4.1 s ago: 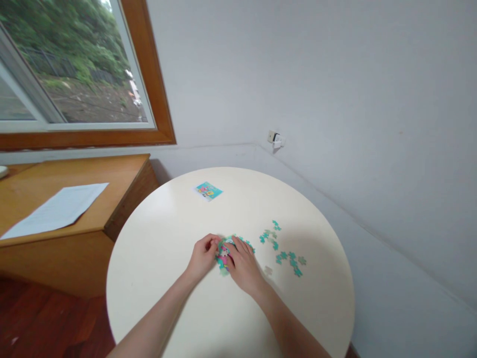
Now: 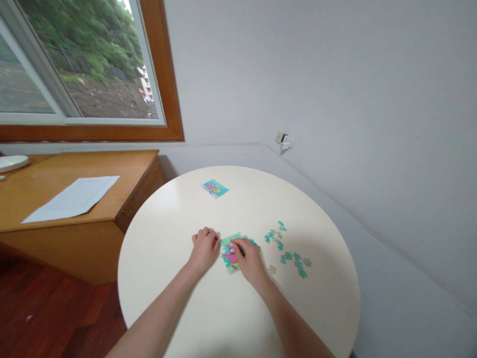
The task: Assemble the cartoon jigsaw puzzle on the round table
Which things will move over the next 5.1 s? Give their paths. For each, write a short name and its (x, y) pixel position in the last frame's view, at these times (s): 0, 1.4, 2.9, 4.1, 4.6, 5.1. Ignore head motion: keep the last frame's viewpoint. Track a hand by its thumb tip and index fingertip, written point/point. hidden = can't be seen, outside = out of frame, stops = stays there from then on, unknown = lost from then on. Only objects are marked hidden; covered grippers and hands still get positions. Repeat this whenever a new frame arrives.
turquoise jigsaw piece: (221, 242) (219, 242) (209, 232) (210, 231) (209, 230) (210, 234)
left hand: (216, 239)/(218, 243) (214, 235)/(216, 237) (202, 236)/(209, 231) (206, 238)/(210, 237) (206, 233)/(209, 232) (208, 233)/(210, 234)

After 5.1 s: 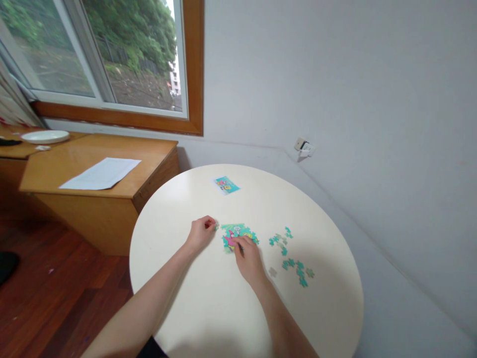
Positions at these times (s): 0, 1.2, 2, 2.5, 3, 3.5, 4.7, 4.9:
left hand: (215, 225)/(216, 227) (217, 225)/(220, 228) (217, 225)/(220, 228) (217, 230)/(221, 227) (218, 230)/(222, 233) (218, 230)/(223, 235) (221, 233)/(227, 225) (221, 231)/(226, 225)
right hand: (236, 243)/(228, 242) (234, 243)/(227, 244) (234, 244)/(227, 243) (234, 244)/(227, 243) (234, 244)/(227, 244) (234, 244)/(227, 244) (245, 237)/(237, 235) (262, 230)/(255, 226)

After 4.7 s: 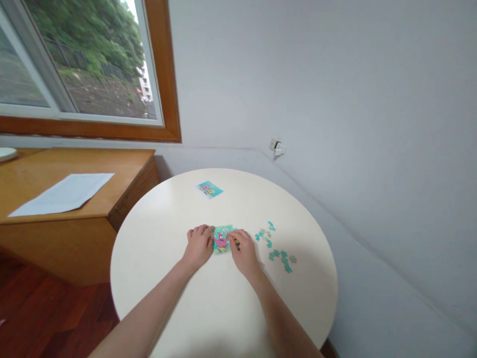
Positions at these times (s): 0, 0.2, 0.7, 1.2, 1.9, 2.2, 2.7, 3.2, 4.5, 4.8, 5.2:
turquoise jigsaw edge piece: (272, 228) (272, 228) (273, 230) (272, 228) (272, 229) (273, 228) (244, 224) (211, 229) stops
right hand: (232, 237)/(224, 236) (247, 228)/(240, 225) (272, 231)/(271, 228) (273, 231)/(272, 228) (273, 231)/(273, 230) (273, 231)/(273, 229) (244, 226)/(244, 224) (211, 232)/(212, 229) (213, 235)/(213, 232) (213, 236)/(214, 231) (238, 220)/(240, 221)

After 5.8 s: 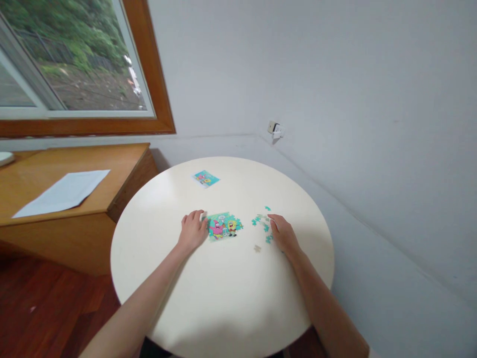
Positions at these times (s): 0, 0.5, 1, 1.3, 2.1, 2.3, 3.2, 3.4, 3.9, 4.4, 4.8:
turquoise jigsaw piece: hidden hidden hidden hidden (266, 225) (266, 225) (266, 223) (265, 222) (258, 221) (253, 223) (248, 226)
left hand: (205, 219)/(205, 213) (205, 219)/(205, 213) (205, 220)/(205, 214) (205, 220)/(206, 215) (196, 217)/(199, 218) stops
right hand: (272, 221)/(266, 218) (286, 216)/(278, 215) (269, 223)/(263, 216) (268, 222)/(263, 222) (269, 223)/(266, 225) (270, 223)/(266, 223) (265, 222)/(266, 220) (265, 223)/(267, 220) (256, 219)/(256, 218) (251, 222)/(255, 222) (248, 228)/(247, 226)

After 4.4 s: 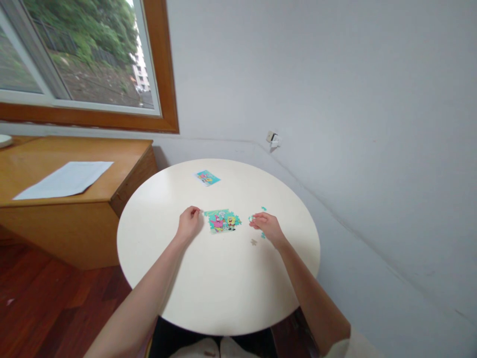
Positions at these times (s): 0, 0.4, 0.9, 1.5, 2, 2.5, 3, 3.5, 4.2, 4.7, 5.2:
turquoise jigsaw piece: (251, 219) (247, 221) (242, 221) (241, 223) (241, 222) (240, 223) (238, 225) stops
right hand: (250, 218)/(253, 218) (247, 223)/(246, 222) (242, 222)/(242, 223) (241, 224)/(240, 225) (241, 223)/(239, 224) (241, 224)/(239, 225) (238, 227)/(238, 225) (242, 227)/(239, 231) (279, 227)/(274, 223) (281, 239)/(281, 236) (282, 239)/(281, 237)

